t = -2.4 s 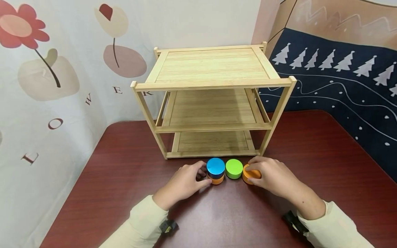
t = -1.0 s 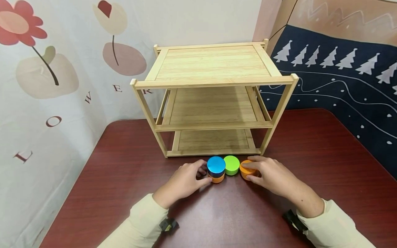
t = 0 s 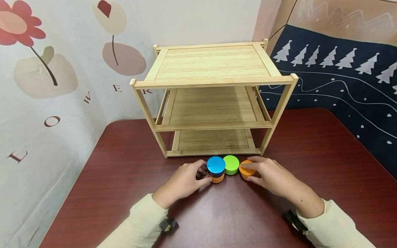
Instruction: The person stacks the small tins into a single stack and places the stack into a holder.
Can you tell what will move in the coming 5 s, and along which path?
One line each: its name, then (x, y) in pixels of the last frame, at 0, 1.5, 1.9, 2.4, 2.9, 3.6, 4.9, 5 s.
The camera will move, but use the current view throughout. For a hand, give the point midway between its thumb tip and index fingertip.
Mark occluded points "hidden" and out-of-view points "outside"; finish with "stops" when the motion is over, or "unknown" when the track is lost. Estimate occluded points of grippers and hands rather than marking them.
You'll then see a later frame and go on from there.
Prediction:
orange tin: (247, 169) (248, 166) (246, 164) (241, 163) (233, 161) (230, 159) (219, 158) (219, 158)
right hand: (240, 173) (240, 170) (238, 168) (233, 168) (226, 167) (222, 164) (212, 165) (212, 164)

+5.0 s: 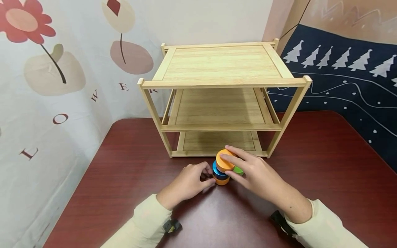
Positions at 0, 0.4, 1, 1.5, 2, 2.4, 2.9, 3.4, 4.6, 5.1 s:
right hand: (218, 167) (217, 166) (215, 168) (215, 167) (217, 163) (219, 161) (222, 159) (224, 158) (230, 155) (229, 157)

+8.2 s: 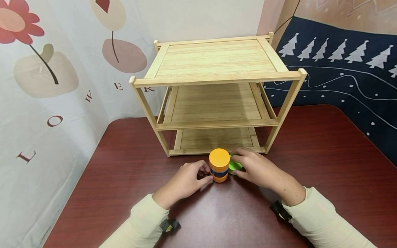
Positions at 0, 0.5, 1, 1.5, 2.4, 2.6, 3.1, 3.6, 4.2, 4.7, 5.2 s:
green tin: (235, 165) (235, 166) (236, 166) (236, 166) (236, 165) (237, 165) (237, 164) (237, 159) (238, 157) (239, 154) (241, 150)
right hand: (225, 167) (226, 168) (226, 168) (227, 168) (228, 166) (228, 166) (228, 166) (227, 162) (228, 159) (229, 156) (231, 151)

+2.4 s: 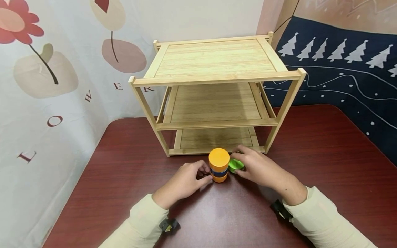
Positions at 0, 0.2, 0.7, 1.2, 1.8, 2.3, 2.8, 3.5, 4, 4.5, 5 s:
green tin: (236, 165) (236, 165) (236, 164) (237, 159) (238, 157) (238, 153) (240, 149) (240, 145) (239, 145) stops
right hand: (227, 166) (228, 165) (227, 166) (227, 162) (227, 159) (228, 156) (230, 150) (231, 147) stops

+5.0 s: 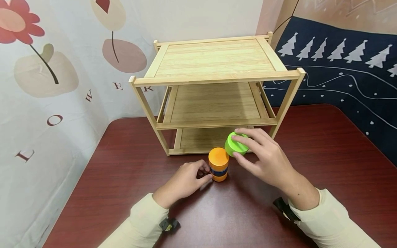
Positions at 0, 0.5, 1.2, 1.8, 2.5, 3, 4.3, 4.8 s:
green tin: (236, 145) (234, 147) (230, 150) (225, 149) (221, 150) stops
right hand: (228, 146) (225, 149) (222, 154) (217, 154) (212, 153) (211, 154) (210, 157) (210, 157)

